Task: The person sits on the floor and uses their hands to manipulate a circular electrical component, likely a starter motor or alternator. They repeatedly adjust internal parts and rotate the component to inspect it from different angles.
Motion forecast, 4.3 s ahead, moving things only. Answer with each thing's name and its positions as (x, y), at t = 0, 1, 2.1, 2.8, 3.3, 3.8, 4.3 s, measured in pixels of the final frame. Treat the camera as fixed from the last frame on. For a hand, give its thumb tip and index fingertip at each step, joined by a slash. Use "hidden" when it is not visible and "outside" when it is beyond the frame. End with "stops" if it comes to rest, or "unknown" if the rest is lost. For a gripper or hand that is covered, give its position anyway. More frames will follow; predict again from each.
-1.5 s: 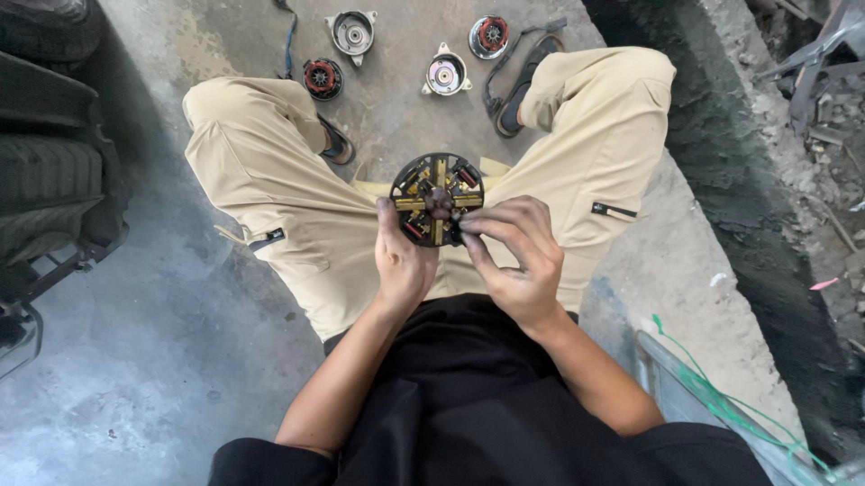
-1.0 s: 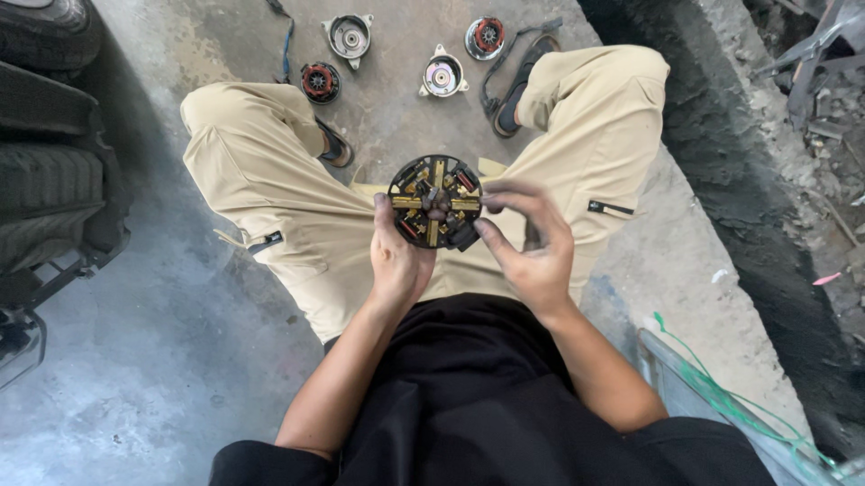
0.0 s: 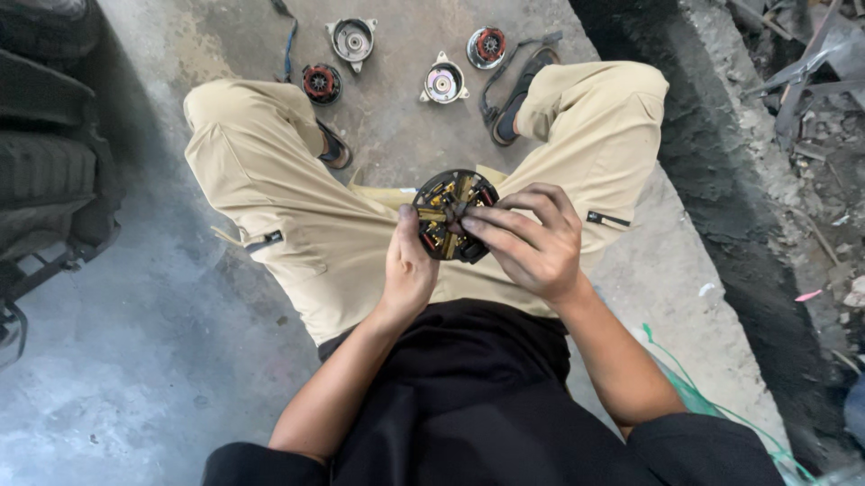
left hand: (407, 210)/(454, 203) (406, 217)/(450, 213) (408, 216)/(451, 203) (405, 212)/(438, 196) (396, 213)/(442, 199) (408, 210)/(432, 200) (403, 213)/(432, 194)
right hand: (475, 233)/(472, 221) (470, 247)/(464, 239) (472, 232)/(469, 224) (466, 238)/(451, 220) (461, 232)/(452, 217) (461, 234)/(460, 209) (464, 235)/(468, 208)

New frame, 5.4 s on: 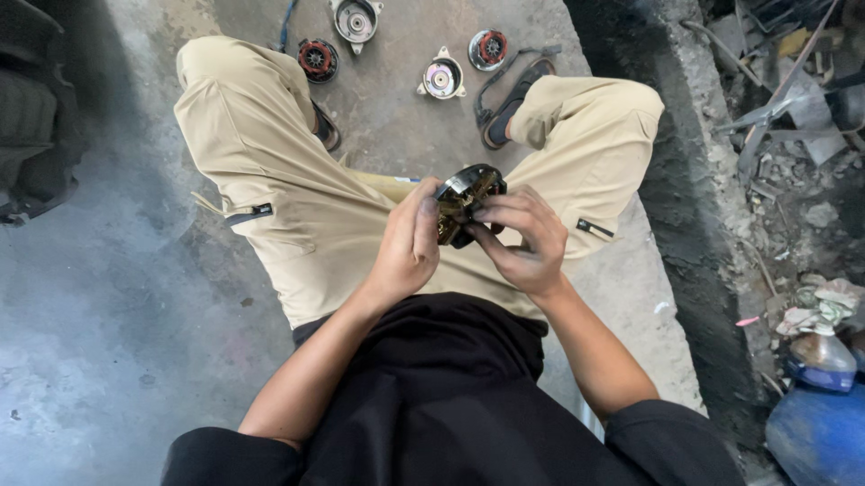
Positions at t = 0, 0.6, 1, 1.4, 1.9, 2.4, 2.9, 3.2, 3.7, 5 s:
round black motor brush holder plate: (468, 205) (457, 202) (458, 201) (453, 198) (459, 201) (453, 198) (456, 194) (455, 190) (458, 192) (449, 189)
left hand: (433, 195)/(451, 193) (412, 185)/(452, 182) (421, 197)/(444, 193) (415, 189)/(446, 182) (418, 192)/(450, 188) (415, 188)/(441, 186) (408, 178)/(450, 174) (406, 181)/(447, 171) (408, 185)/(442, 176) (407, 170)/(430, 198)
right hand: (465, 223)/(485, 211) (471, 219)/(482, 200) (469, 227)/(478, 202) (462, 221)/(473, 195) (476, 220)/(480, 204) (486, 220)/(471, 211) (475, 211)/(482, 194) (478, 205)/(482, 188) (471, 218)/(471, 214) (466, 216)/(450, 190)

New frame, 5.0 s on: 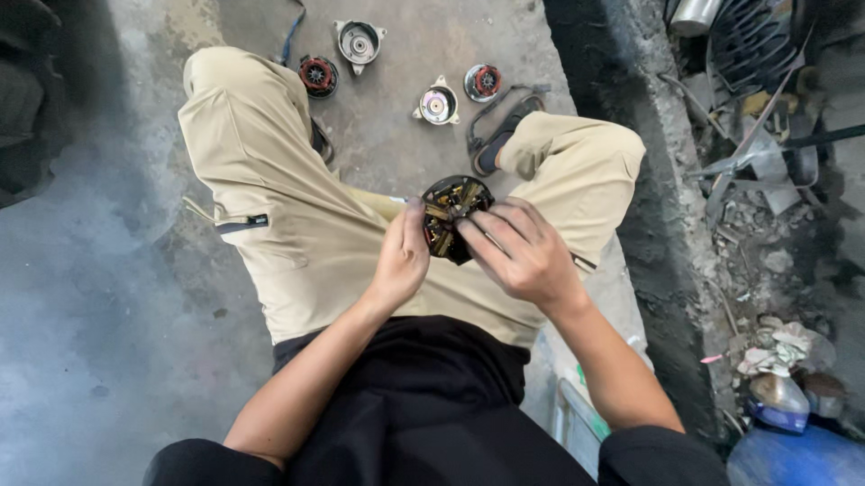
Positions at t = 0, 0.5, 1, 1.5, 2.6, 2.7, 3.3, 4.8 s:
left hand: (416, 195)/(434, 223) (417, 192)/(432, 222) (423, 196)/(435, 216) (424, 193)/(439, 214) (427, 191)/(443, 210) (427, 191)/(441, 212) (423, 187)/(440, 214) (441, 172)/(454, 193)
right hand: (474, 245)/(462, 219) (481, 228)/(471, 214) (475, 230)/(472, 216) (477, 236)/(472, 210) (478, 229)/(476, 209) (476, 231)/(475, 209) (479, 226)/(476, 205) (481, 217)/(476, 201)

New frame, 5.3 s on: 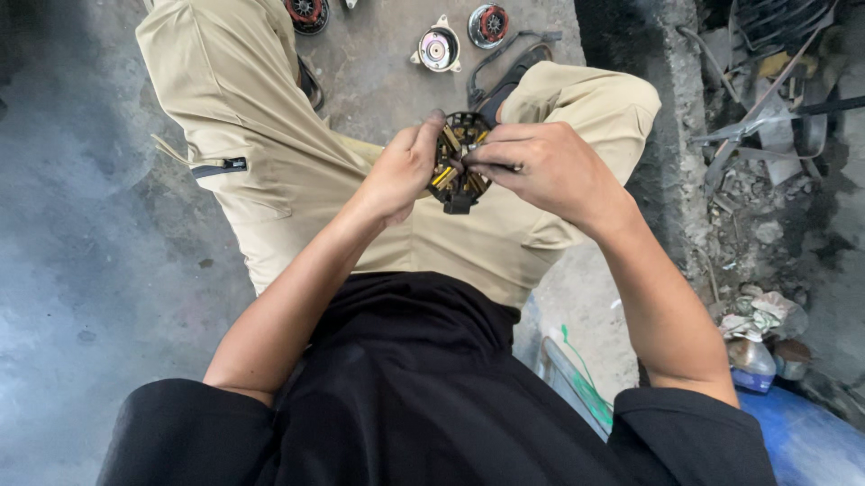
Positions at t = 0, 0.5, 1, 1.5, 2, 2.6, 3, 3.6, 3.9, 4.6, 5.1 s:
left hand: (432, 126)/(446, 162) (442, 117)/(474, 144) (437, 113)/(463, 144) (444, 112)/(457, 147) (441, 111)/(456, 147) (447, 118)/(453, 149) (446, 115)/(461, 146) (449, 113)/(453, 146) (449, 115)/(456, 145) (435, 113)/(464, 143) (435, 112)/(458, 141)
right hand: (482, 172)/(476, 159) (482, 173)/(472, 156) (481, 179)/(478, 156) (483, 181)/(487, 158) (486, 177)/(485, 155) (490, 173)/(487, 153) (493, 171)/(489, 146) (493, 167)/(485, 149) (492, 167)/(485, 146) (489, 184)/(482, 148) (483, 169)/(492, 152)

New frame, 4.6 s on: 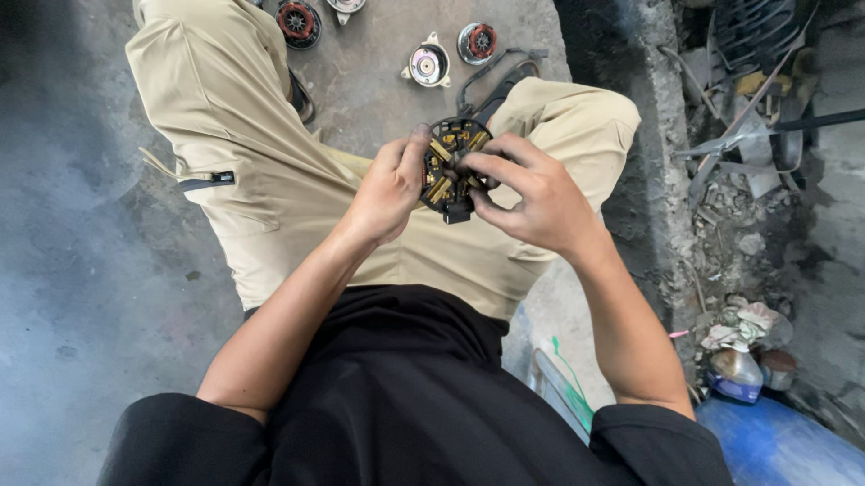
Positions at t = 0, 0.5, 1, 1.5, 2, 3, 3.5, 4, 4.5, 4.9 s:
round black motor brush holder plate: (457, 167) (459, 159) (458, 164) (457, 168) (457, 166) (461, 175) (454, 171) (445, 163) (443, 151) (418, 138)
left hand: (423, 126)/(452, 156) (423, 125)/(446, 154) (419, 131)/(446, 156) (418, 131)/(454, 149) (420, 130)/(449, 155) (413, 138)/(458, 155) (409, 136)/(454, 149) (405, 131)/(440, 143) (409, 129)/(424, 165) (391, 123)/(403, 125)
right hand: (476, 195)/(468, 160) (470, 181)/(478, 164) (479, 186)/(489, 160) (474, 183)/(477, 166) (466, 194)/(471, 178) (496, 199)/(470, 174) (484, 199)/(470, 166) (473, 182)/(463, 162) (447, 172)/(439, 156) (426, 163)/(415, 147)

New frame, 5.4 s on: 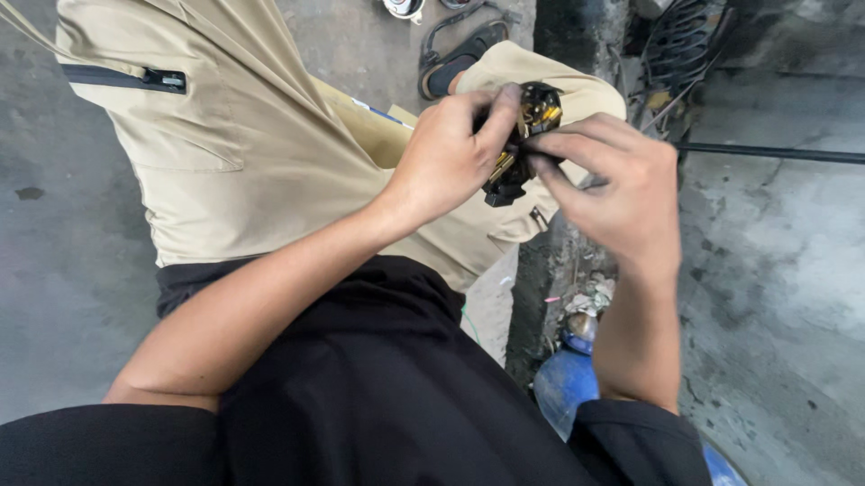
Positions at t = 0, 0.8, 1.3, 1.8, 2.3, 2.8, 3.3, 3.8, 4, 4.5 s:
round black motor brush holder plate: (520, 140) (547, 166) (574, 172) (534, 141) (515, 153) (482, 132) (525, 159) (543, 165) (539, 167) (541, 179)
left hand: (518, 87)/(517, 105) (540, 109)/(519, 150) (581, 114)/(562, 152) (522, 85)/(532, 127) (462, 99)/(475, 133) (446, 96)/(452, 130) (455, 132)/(467, 151) (492, 142)/(499, 102) (493, 141)/(504, 110) (515, 157)/(518, 118)
right hand: (535, 156)/(539, 142) (567, 190)/(561, 170) (610, 199)/(605, 175) (563, 212)/(549, 164) (563, 205)/(549, 166) (576, 162)/(600, 140) (557, 194)/(627, 109) (571, 187)/(618, 123) (560, 189)/(610, 122) (551, 209)/(599, 120)

